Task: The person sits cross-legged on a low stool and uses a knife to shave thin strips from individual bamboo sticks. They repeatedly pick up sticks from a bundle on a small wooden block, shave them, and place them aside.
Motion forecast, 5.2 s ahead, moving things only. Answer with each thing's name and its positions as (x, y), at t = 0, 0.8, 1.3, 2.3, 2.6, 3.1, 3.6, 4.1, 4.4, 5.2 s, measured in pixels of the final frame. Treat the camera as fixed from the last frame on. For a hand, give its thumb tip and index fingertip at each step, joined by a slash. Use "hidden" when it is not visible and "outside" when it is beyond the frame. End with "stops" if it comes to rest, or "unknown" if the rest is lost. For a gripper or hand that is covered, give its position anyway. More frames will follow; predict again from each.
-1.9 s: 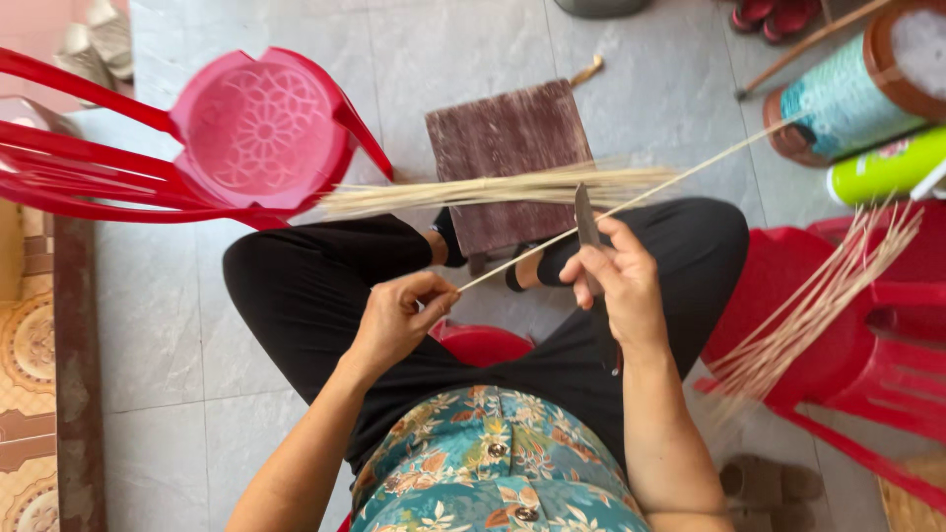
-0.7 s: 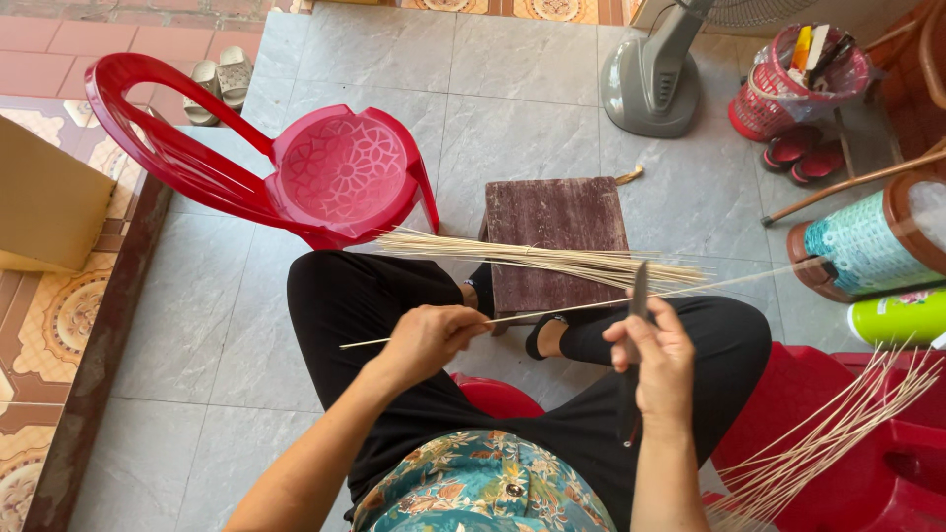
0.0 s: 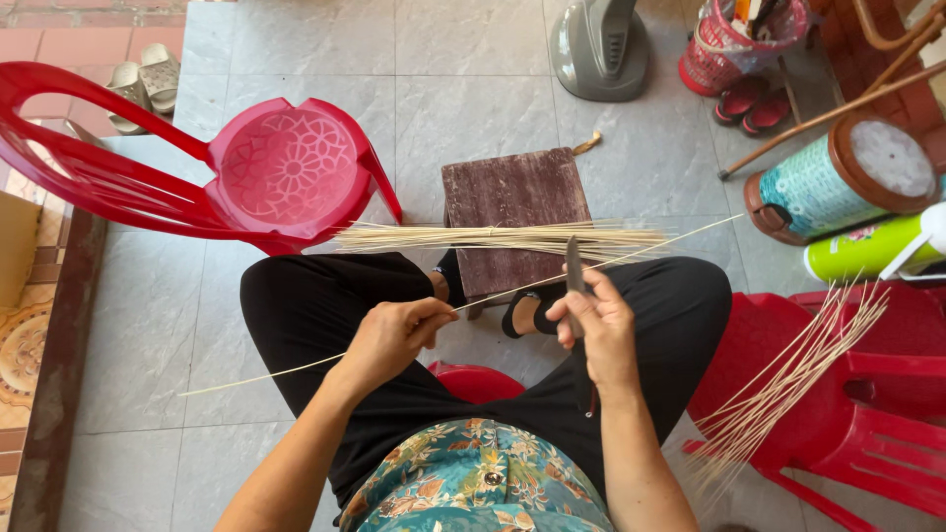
dark-handled knife: (579, 325) (672, 319) (556, 323) (795, 440) (700, 320) (623, 289) (624, 285) (583, 301) (552, 310) (667, 303)
thin bamboo stick: (461, 307) (383, 277) (558, 226) hidden hidden hidden hidden hidden hidden hidden
thin bamboo stick: hidden hidden hidden hidden hidden hidden (535, 196) (520, 223) (553, 247) (462, 309)
left hand: (447, 320)/(454, 315) (388, 283)/(402, 283) (569, 163)/(591, 157) (472, 233)/(467, 228) (487, 248)/(487, 238) (484, 239)/(480, 238) (516, 197)/(519, 189) (511, 226)/(507, 230) (498, 274)/(500, 272) (424, 319)/(426, 320)
right hand: (571, 295)/(567, 270) (681, 283)/(683, 259) (530, 317)/(531, 300) (825, 395)/(814, 400) (717, 272)/(700, 265) (621, 252)/(605, 244) (630, 250)/(612, 245) (570, 270)/(564, 234) (535, 278)/(530, 252) (676, 256)/(671, 236)

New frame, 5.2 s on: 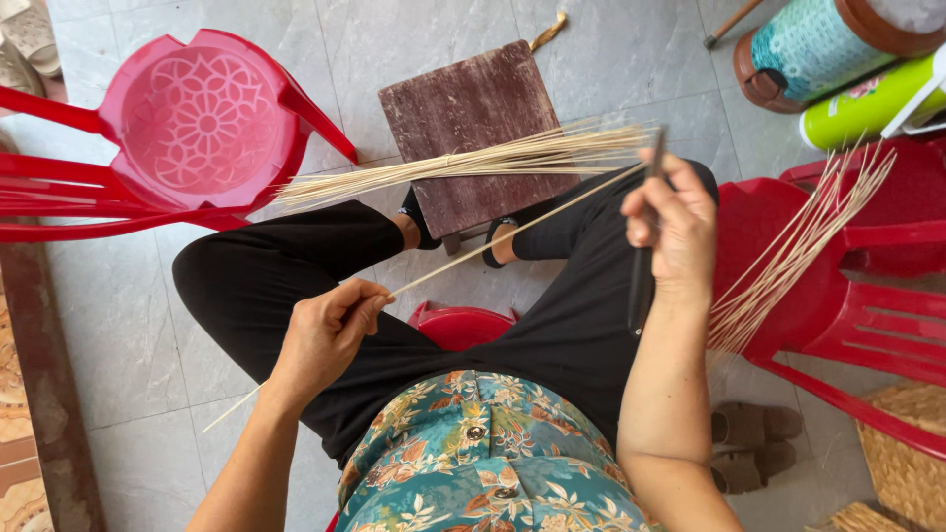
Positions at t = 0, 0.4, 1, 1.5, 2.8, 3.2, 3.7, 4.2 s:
dark-handled knife: (647, 232) (507, 289) (611, 254) (552, 282) (596, 245) (629, 249) (560, 272) (650, 256)
thin bamboo stick: (421, 279) (467, 235) (433, 277) (454, 262) (439, 276) (392, 260) (452, 263) (394, 245)
left hand: (381, 298)/(385, 298) (429, 268)/(434, 268) (403, 291)/(405, 291) (420, 286)/(435, 296) (397, 295)/(408, 304) (364, 279)/(377, 291) (406, 286)/(415, 294) (353, 277)/(367, 285)
right hand: (654, 177)/(647, 153) (487, 269)/(472, 233) (608, 206)/(599, 183) (544, 260)/(525, 209) (591, 201)/(580, 185) (629, 198)/(625, 164) (541, 231)/(531, 208) (655, 201)/(654, 167)

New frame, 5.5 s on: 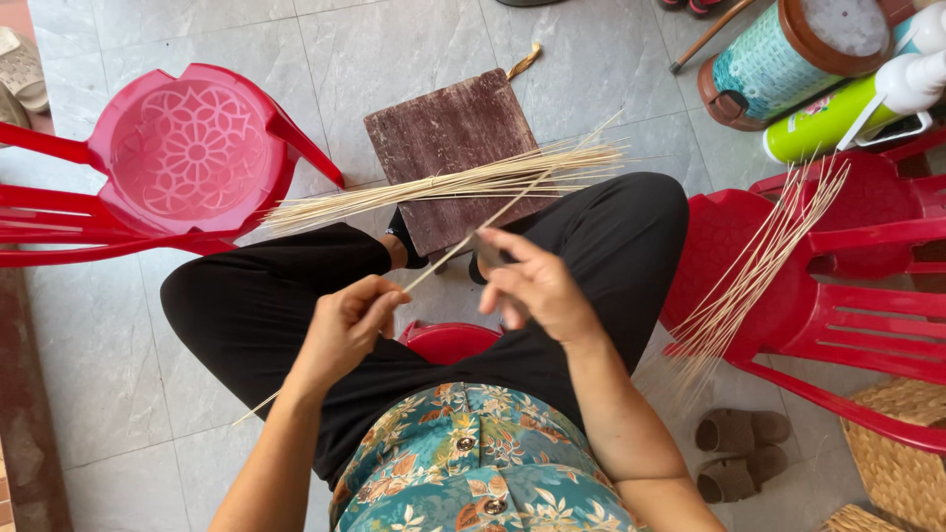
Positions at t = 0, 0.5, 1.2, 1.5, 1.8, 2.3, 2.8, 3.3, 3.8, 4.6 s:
dark-handled knife: (516, 300) (600, 268) (533, 285) (508, 308) (546, 283) (519, 298) (566, 269) (572, 280) (524, 288) (493, 312)
thin bamboo stick: (436, 266) (417, 290) (461, 252) (448, 235) (487, 235) (518, 236) (522, 228) (530, 223) (571, 196) (527, 194)
left hand: (398, 293)/(406, 299) (383, 306)/(391, 314) (411, 285)/(417, 291) (408, 269)/(420, 277) (410, 294)/(413, 295) (424, 291)/(431, 293) (405, 300)/(411, 305) (398, 277)/(410, 277) (425, 279)/(431, 281) (440, 277)/(446, 275)
right hand: (498, 275)/(484, 237) (597, 220)/(589, 197) (514, 252)/(498, 227) (485, 282)/(468, 245) (529, 240)/(520, 207) (488, 264)/(471, 248) (554, 224)/(541, 211) (551, 244)/(542, 200) (496, 256)/(483, 237) (470, 278)/(458, 251)

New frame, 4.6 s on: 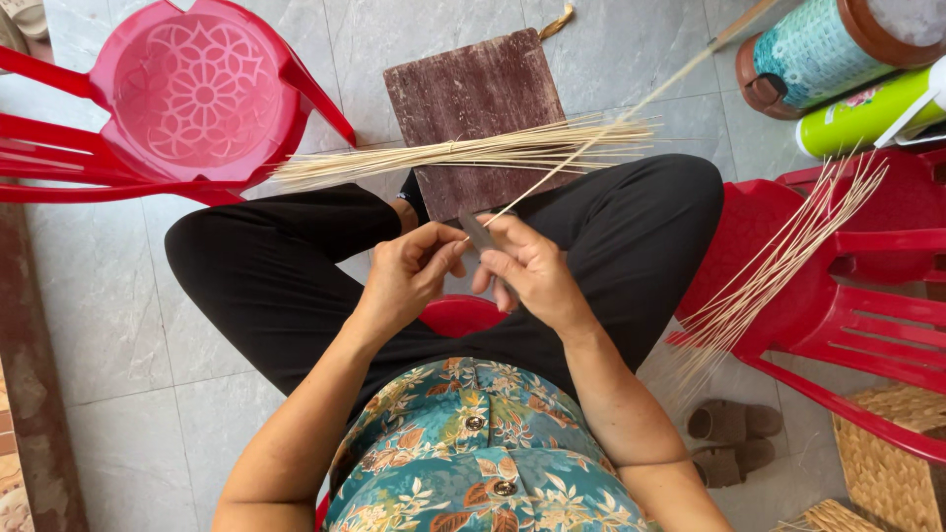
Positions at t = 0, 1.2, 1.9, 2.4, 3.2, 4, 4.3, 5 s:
dark-handled knife: (513, 287) (559, 254) (559, 251) (519, 278) (529, 269) (665, 230) (701, 230) (611, 255)
thin bamboo stick: (562, 166) (562, 177) (537, 193) (561, 168) (526, 190) (527, 217) (527, 198) (645, 193)
left hand: (460, 246)/(467, 244) (454, 247)/(459, 248) (440, 259)/(442, 259) (461, 247)/(470, 255) (438, 262)/(448, 261) (355, 277)/(366, 276) (329, 264)/(342, 264) (548, 270)/(552, 271)
right hand: (492, 249)/(481, 220) (533, 215)/(523, 192) (538, 214)/(527, 190) (496, 243)/(486, 211) (509, 232)/(498, 210) (678, 185)/(673, 159) (731, 177)/(734, 152) (604, 212)/(594, 209)

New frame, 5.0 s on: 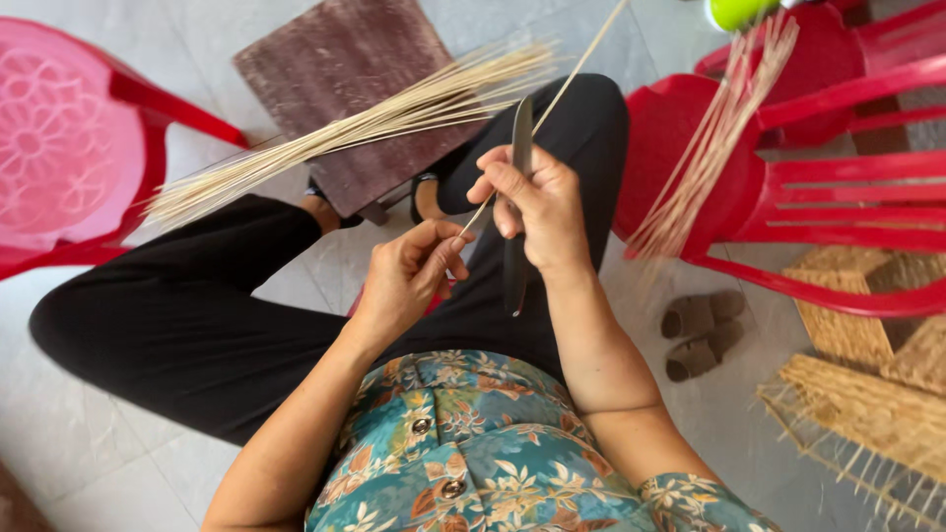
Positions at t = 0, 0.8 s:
dark-handled knife: (517, 207) (717, 245)
left hand: (460, 242)/(468, 240) (316, 195)/(312, 187)
right hand: (495, 164)/(486, 163) (727, 181)/(725, 187)

